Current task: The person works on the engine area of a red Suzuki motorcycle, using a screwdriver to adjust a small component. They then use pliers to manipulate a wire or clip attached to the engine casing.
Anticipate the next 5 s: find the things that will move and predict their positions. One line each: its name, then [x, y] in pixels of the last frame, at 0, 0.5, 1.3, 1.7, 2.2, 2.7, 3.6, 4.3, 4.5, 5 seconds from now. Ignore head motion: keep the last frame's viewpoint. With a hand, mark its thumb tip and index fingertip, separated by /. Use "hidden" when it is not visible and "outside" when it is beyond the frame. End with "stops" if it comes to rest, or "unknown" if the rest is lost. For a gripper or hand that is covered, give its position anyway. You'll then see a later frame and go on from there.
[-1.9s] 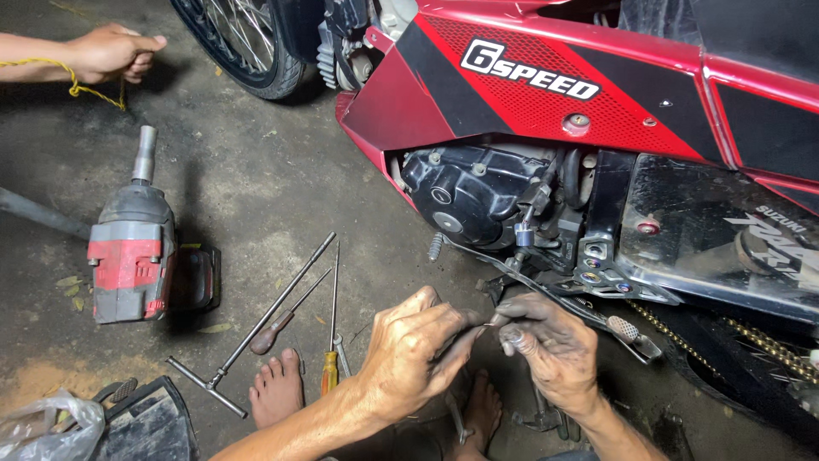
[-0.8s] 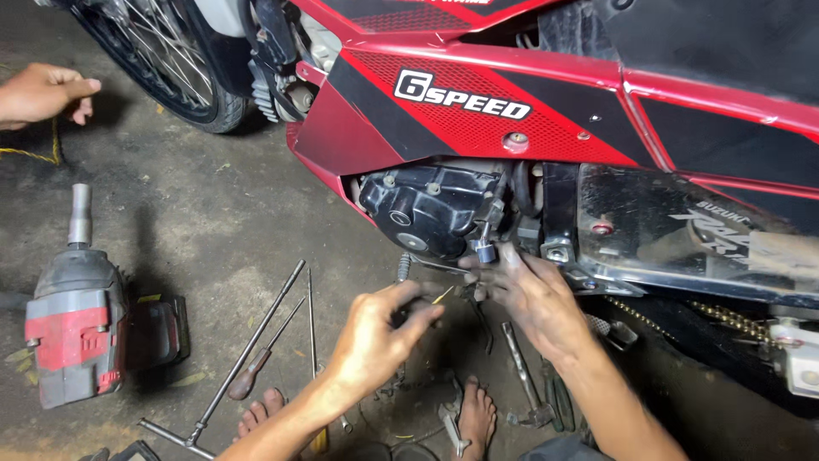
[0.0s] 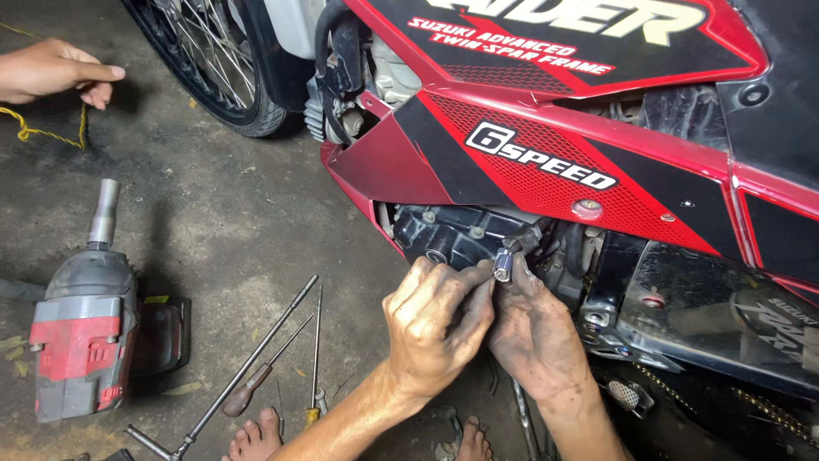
short yellow wire: [486, 296] [473, 284] [466, 279] [469, 275] [475, 283] [479, 289] [480, 297] [483, 287] [492, 305] [498, 301]
blue electrical connector with black sleeve: [503, 265] [501, 264] [499, 263] [499, 262] [501, 261] [512, 262] [502, 262] [515, 252] [518, 262] [524, 264]
left hand: [485, 277]/[486, 276] [483, 274]/[487, 277] [482, 272]/[480, 278] [483, 270]/[482, 274] [484, 273]/[486, 270] [496, 311]/[477, 261] [326, 400]/[333, 390] [303, 421]/[291, 416] [272, 427]/[267, 429] [278, 415]/[267, 413]
right hand: [519, 261]/[494, 257] [518, 265]/[494, 258] [514, 268]/[479, 257] [510, 269]/[477, 259] [509, 271]/[482, 259] [525, 266]/[481, 255] [524, 263]/[505, 261] [533, 252]/[511, 244] [531, 261]/[500, 262] [532, 258]/[508, 258]

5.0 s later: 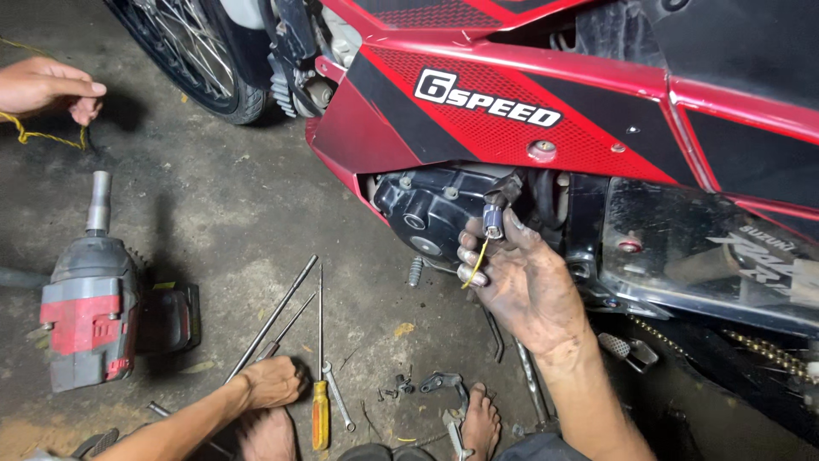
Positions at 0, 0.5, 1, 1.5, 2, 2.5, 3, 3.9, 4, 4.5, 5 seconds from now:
short yellow wire: [477, 262] [454, 268] [454, 273] [481, 284] [495, 304] [498, 299] [493, 301] [479, 271] [480, 272] [478, 264] hidden
blue electrical connector with black sleeve: [493, 220] [477, 226] [471, 244] [494, 245] [501, 256] [499, 257] [499, 256] [497, 248] stops
small thin gray metal screwdriver: hidden [318, 268] [365, 273] [409, 296] [417, 285] [418, 283] [420, 284] [420, 283] [421, 283] [421, 283] [430, 296]
left hand: [295, 392]/[285, 392] [338, 283]/[353, 277] [394, 274]/[407, 261] [452, 275]/[461, 266] [468, 269]/[473, 263] [471, 268]/[477, 264] [466, 264]/[473, 263] [472, 261]/[480, 256] [473, 261]/[478, 255] stops
right hand: [508, 216]/[486, 219] [492, 226]/[474, 224] [484, 249]/[466, 232] [509, 244]/[490, 232] [519, 252]/[493, 242] [518, 254]/[492, 245] [519, 256]/[495, 242] [513, 251]/[496, 243] stops

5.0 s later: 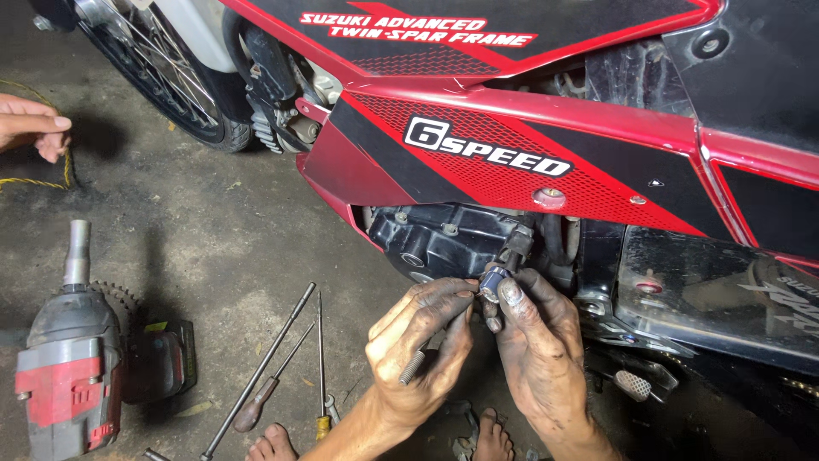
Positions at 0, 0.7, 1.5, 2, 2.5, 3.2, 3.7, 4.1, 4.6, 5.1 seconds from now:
small thin gray metal screwdriver: [422, 355] [441, 367] [418, 360] [430, 374] [427, 373] [425, 374] [424, 376] [426, 375] [434, 376] [410, 369]

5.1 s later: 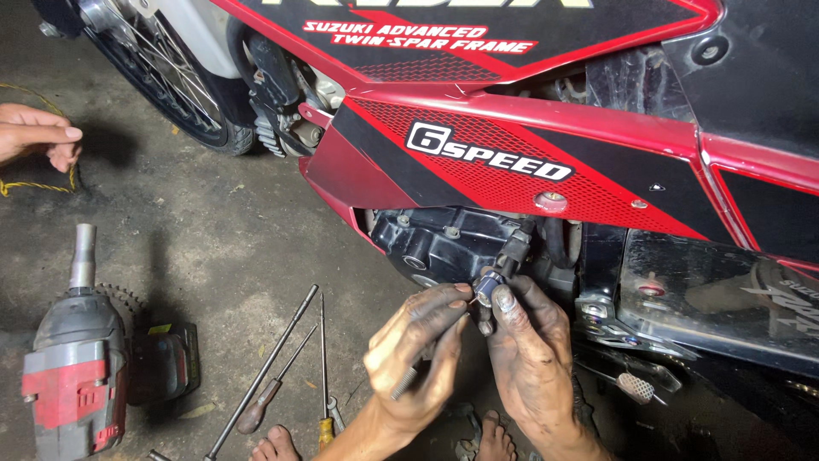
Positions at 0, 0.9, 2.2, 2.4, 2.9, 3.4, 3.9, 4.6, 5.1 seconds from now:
small thin gray metal screwdriver: [413, 370] [414, 365] [408, 358] [407, 358] [411, 362] [431, 380] [411, 369] stops

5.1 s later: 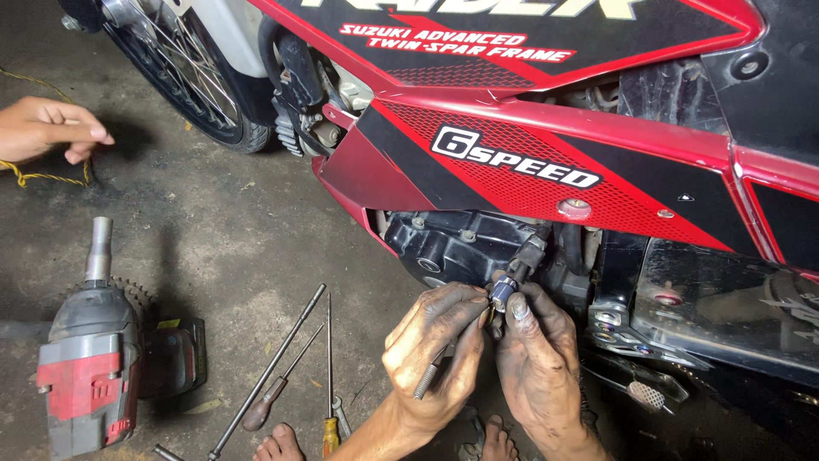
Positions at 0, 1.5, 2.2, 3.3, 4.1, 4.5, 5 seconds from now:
small thin gray metal screwdriver: [434, 369] [429, 365] [438, 370] [433, 352] [430, 355] [434, 358] [399, 355]
left hand: [480, 321]/[484, 308] [478, 318]/[485, 308] [478, 315]/[482, 302] [475, 309]/[480, 297] [478, 314]/[485, 302] [477, 310]/[482, 297] [437, 309]/[459, 298]
right hand: [518, 306]/[513, 288] [520, 304]/[514, 290] [511, 307]/[506, 289] [509, 300]/[504, 289] [520, 299]/[509, 288] [514, 305]/[512, 286] [505, 294]/[498, 274]

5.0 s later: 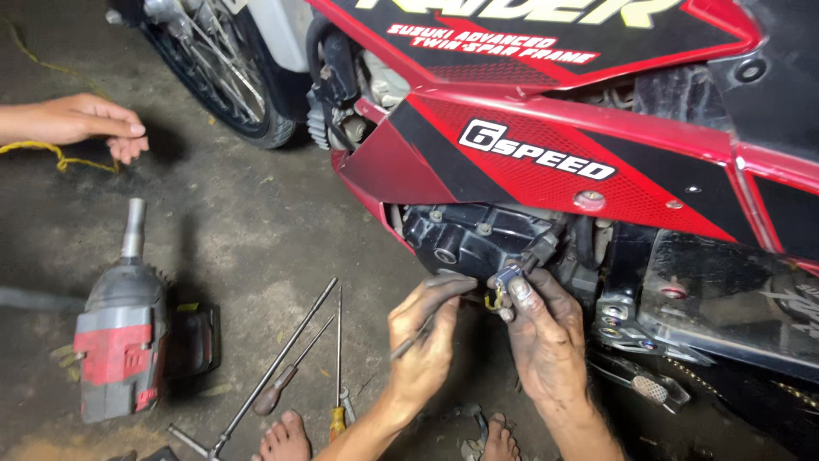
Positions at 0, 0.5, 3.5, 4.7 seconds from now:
small thin gray metal screwdriver: [415, 337] [416, 355] hidden hidden
pliers with dark green handles: hidden hidden [555, 382] [525, 376]
left hand: [453, 295]/[473, 286] [488, 301]/[489, 289] unknown
right hand: [516, 286]/[509, 267] [527, 278]/[529, 267] [546, 395]/[556, 399] [541, 277]/[529, 279]

